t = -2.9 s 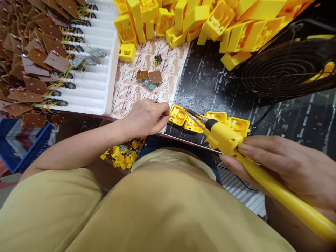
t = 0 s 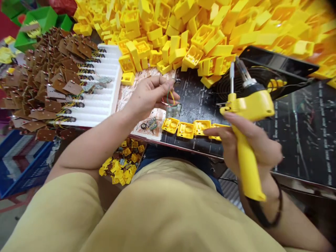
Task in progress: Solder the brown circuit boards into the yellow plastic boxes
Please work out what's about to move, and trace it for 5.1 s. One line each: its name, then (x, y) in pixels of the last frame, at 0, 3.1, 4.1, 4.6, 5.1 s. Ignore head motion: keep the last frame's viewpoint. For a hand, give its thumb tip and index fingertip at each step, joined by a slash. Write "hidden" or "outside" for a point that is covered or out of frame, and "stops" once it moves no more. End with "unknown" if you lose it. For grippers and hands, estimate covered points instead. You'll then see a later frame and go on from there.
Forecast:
yellow soldering gun: (248, 119) hidden hidden (246, 124) (217, 117)
yellow plastic box: (186, 130) (186, 130) (186, 130) (187, 131) (173, 123)
yellow plastic box: (218, 132) (218, 132) (218, 132) (222, 131) (208, 135)
left hand: (176, 80)/(172, 92) (179, 128)/(177, 132) (181, 131)/(174, 131) (178, 133)/(181, 126) (175, 128)/(181, 108)

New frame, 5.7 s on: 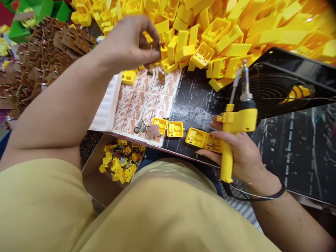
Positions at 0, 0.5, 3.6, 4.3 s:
yellow soldering gun: (235, 125) (226, 127) (255, 178) (257, 178)
brown circuit board with wires: (160, 76) (173, 101) stops
left hand: (161, 63)/(159, 55) (162, 142)/(172, 138) (179, 132)/(177, 137) (179, 132)/(175, 136)
right hand: (199, 148)/(208, 132) (191, 148)/(200, 136) (224, 193)/(234, 182) (232, 189)/(241, 180)

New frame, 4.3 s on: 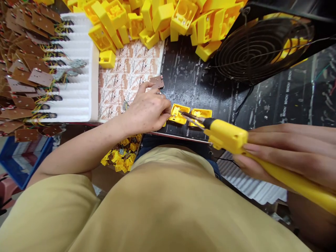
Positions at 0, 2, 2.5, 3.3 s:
yellow soldering gun: (240, 143) (271, 113) (229, 103) (241, 113)
yellow plastic box: (180, 114) (180, 114) (180, 114) (172, 112)
yellow plastic box: (201, 116) (201, 116) (201, 117) (186, 114)
left hand: (165, 113)/(163, 118) (172, 108)/(169, 109) (164, 74)/(161, 70) (174, 113)/(170, 110)
right hand: (215, 159)/(225, 149) (232, 140)/(248, 109) (200, 126)/(204, 119) (203, 127)/(209, 126)

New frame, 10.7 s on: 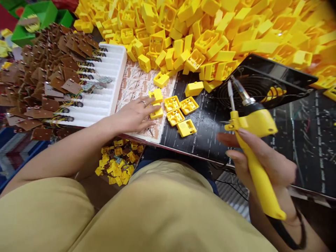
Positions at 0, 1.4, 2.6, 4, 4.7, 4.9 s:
yellow soldering gun: (252, 133) (238, 126) (232, 105) (214, 94) (194, 92) (199, 94)
yellow plastic box: (186, 127) (210, 138) (203, 138) stops
yellow plastic box: (175, 116) (182, 134) (189, 133) stops
yellow plastic box: (156, 112) hidden (173, 130) stops
yellow plastic box: (172, 104) (172, 104) (172, 104) (177, 102) (185, 109) (188, 111)
yellow plastic box: (188, 105) (188, 105) (188, 105) (201, 113) hidden hidden
yellow plastic box: (156, 96) (156, 96) (161, 96) (152, 129) stops
yellow plastic box: (161, 79) (161, 79) (161, 79) (161, 79) (164, 81) (167, 101)
left hand: (154, 119)/(159, 106) (187, 139)/(173, 123) (164, 103)/(162, 92) (172, 108)/(182, 96) (166, 86)/(167, 78) (172, 87)/(168, 93)
right hand: (221, 144)/(223, 129) (202, 151)/(214, 134) (202, 129)/(207, 114) (198, 120)/(198, 104) (185, 117)/(182, 103) (187, 118)/(185, 104)

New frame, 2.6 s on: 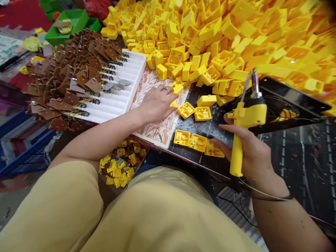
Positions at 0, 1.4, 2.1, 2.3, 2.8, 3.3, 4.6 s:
yellow soldering gun: (246, 120) (227, 108) (207, 104) (212, 106) (219, 106) (226, 108) (225, 122)
yellow plastic box: (186, 110) (188, 111) (196, 119) (200, 121) (203, 123) (203, 123) hidden
yellow plastic box: (203, 113) (212, 125) hidden hidden hidden (216, 129) hidden
yellow plastic box: (173, 104) (163, 134) stops
yellow plastic box: (177, 88) (177, 88) (179, 90) (178, 109) (186, 121) (186, 121) hidden
yellow plastic box: (206, 101) (206, 101) (206, 101) (206, 101) (206, 101) (181, 99) (214, 123)
left hand: (176, 110)/(175, 100) (183, 116)/(193, 105) (179, 94)/(180, 88) (185, 96)/(180, 102) (195, 107)/(191, 103) (184, 90)/(178, 100) (191, 114)/(189, 115)
right hand: (212, 140)/(219, 126) (208, 131)/(209, 116) (195, 126)/(194, 113) (197, 128)/(197, 114) (201, 130)/(202, 116) (205, 132)/(208, 118) (201, 142)/(202, 133)

